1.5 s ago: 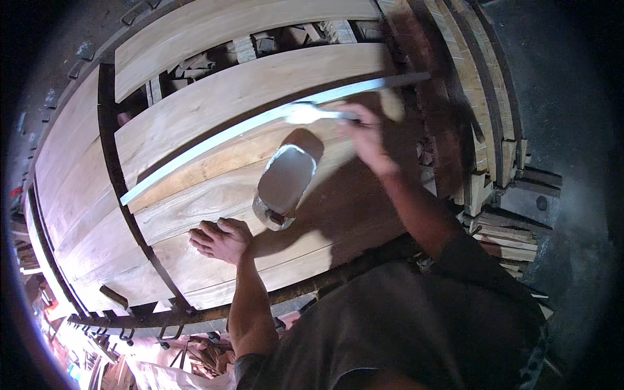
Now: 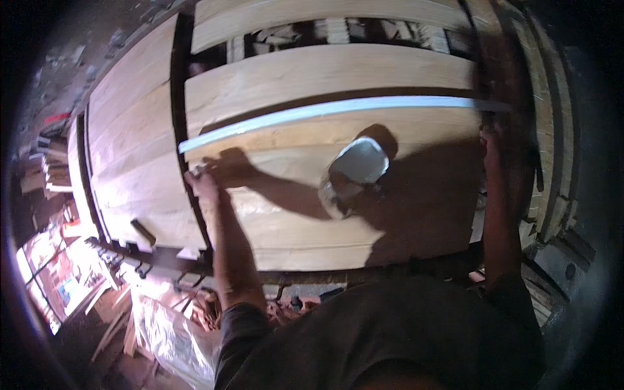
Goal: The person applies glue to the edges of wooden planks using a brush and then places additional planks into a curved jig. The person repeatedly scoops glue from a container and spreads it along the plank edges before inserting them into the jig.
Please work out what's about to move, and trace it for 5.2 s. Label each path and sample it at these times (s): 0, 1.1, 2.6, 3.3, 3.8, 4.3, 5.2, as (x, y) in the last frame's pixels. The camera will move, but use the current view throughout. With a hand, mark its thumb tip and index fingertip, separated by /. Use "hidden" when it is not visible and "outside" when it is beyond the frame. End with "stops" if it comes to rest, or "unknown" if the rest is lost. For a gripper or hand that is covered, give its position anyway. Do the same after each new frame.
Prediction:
glue brush: hidden (369, 188) (369, 188) (369, 188) (369, 188) (369, 188) (325, 255)
cut plastic glue jug: (353, 175) (353, 175) (353, 175) (353, 175) (353, 175) (353, 175) (313, 260)
orange-streaked wooden plank: (346, 115) (324, 122) stops
long pale wooden plank: (336, 70) (316, 76) (338, 84) (306, 93) (283, 117) (330, 97) (364, 181)
left hand: (202, 165)/(202, 166) (205, 77)/(187, 76) (180, 102)/(182, 102) (122, 177)/(134, 158) (167, 173)/(169, 155) (282, 196)/(262, 178) (287, 280)/(282, 272)

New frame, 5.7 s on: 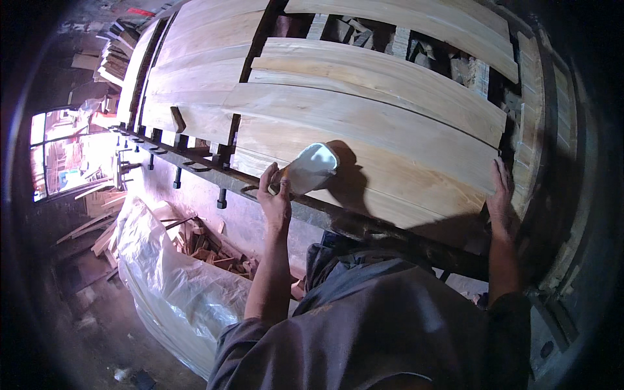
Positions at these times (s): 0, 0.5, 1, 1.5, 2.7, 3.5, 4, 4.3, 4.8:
long pale wooden plank: (366, 125) (363, 125) (339, 126) (331, 119) (334, 89) (200, 121) (195, 165) (204, 166) (207, 158)
left hand: (286, 178)/(275, 166) (290, 196)/(264, 178) (305, 197)/(273, 171) (311, 197)/(278, 165) (278, 108)/(293, 109) (211, 137)/(228, 124) (183, 156)/(174, 133) (183, 149)/(172, 122) (194, 143)/(181, 119)
right hand: (493, 188)/(495, 161) (487, 188)/(486, 168) (416, 173)/(415, 132) (422, 165)/(414, 131) (434, 95)/(431, 91) (358, 64)/(357, 43) (348, 114)/(279, 100) (354, 114)/(283, 103) (377, 123)/(338, 96)

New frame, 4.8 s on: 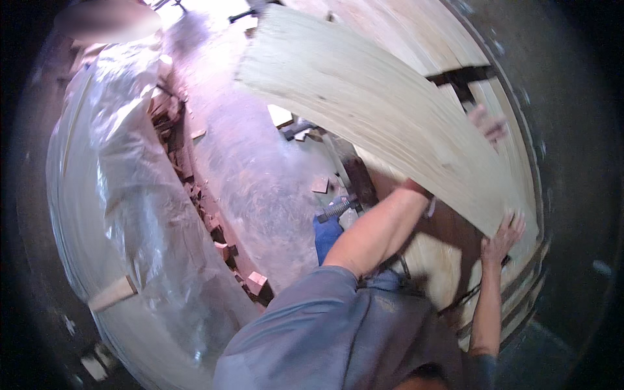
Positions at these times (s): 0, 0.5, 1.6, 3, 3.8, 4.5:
glue brush: (421, 210) (421, 210) (421, 210) (423, 200) (443, 188) (433, 198)
cut plastic glue jug: (422, 203) (422, 203) (422, 203) (420, 199) (429, 174) (419, 169)
long pale wooden plank: (405, 119) (409, 160) (435, 195) (446, 181) stops
left hand: (453, 122)/(482, 109) (447, 131)/(459, 115) (409, 115)/(409, 119) (416, 212)/(425, 186) (425, 175)/(436, 154) (348, 139)/(333, 124)
right hand: (492, 228)/(510, 210) (484, 232)/(496, 212) (469, 249)/(469, 234) (426, 207)/(426, 205) (457, 200)/(451, 198) (445, 213)/(439, 207)

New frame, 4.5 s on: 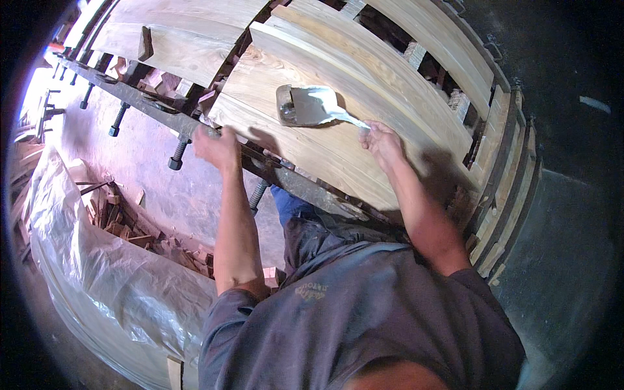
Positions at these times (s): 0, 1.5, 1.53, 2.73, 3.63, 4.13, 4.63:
glue brush: (349, 119) (286, 23) (288, 24) (399, 99) (454, 156) (472, 178) (478, 189)
left hand: (222, 128)/(199, 126) (219, 125)/(209, 143) (219, 125)/(209, 142) (214, 125)/(207, 132) (223, 135)/(218, 142) (219, 135)/(214, 141) (219, 128)/(212, 135)
right hand: (372, 126)/(363, 123) (308, 20)/(308, 27) (310, 21)/(310, 28) (419, 105)/(419, 108) (463, 162)/(464, 163) (480, 185)/(481, 185) (484, 198)/(488, 196)

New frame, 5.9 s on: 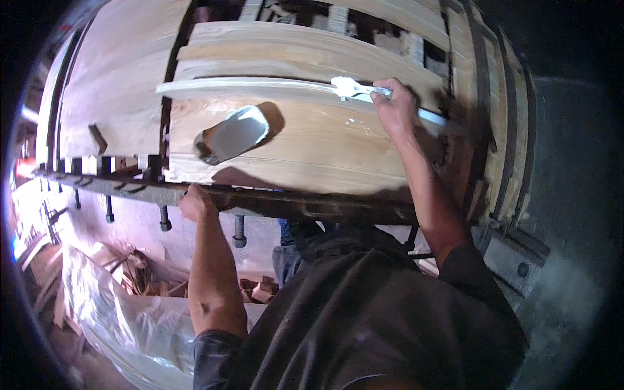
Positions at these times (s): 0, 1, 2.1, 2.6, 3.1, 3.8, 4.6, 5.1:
glue brush: (359, 89) (157, 76) (263, 126) (269, 124) (276, 71) (162, 75) (295, 74) (174, 76)
right hand: (374, 94)/(378, 86) (168, 71)/(164, 65) (266, 123)/(269, 113) (285, 103)/(297, 113) (288, 60)/(299, 70) (166, 68)/(171, 59) (310, 74)/(310, 63) (185, 70)/(187, 62)

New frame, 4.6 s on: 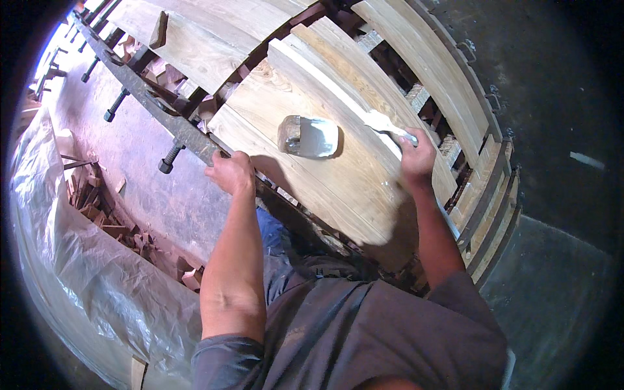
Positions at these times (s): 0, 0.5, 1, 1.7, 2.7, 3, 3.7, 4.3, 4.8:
glue brush: (389, 128) (297, 45) (338, 111) (351, 164) (367, 95) (388, 129) (323, 61) (323, 71) (417, 182)
right hand: (400, 136)/(405, 129) (312, 50)/(319, 45) (349, 120)/(355, 112) (366, 167)/(366, 166) (381, 105)/(387, 99) (402, 142)/(404, 133) (338, 66)/(340, 57) (339, 81)/(343, 72) (424, 193)/(428, 188)

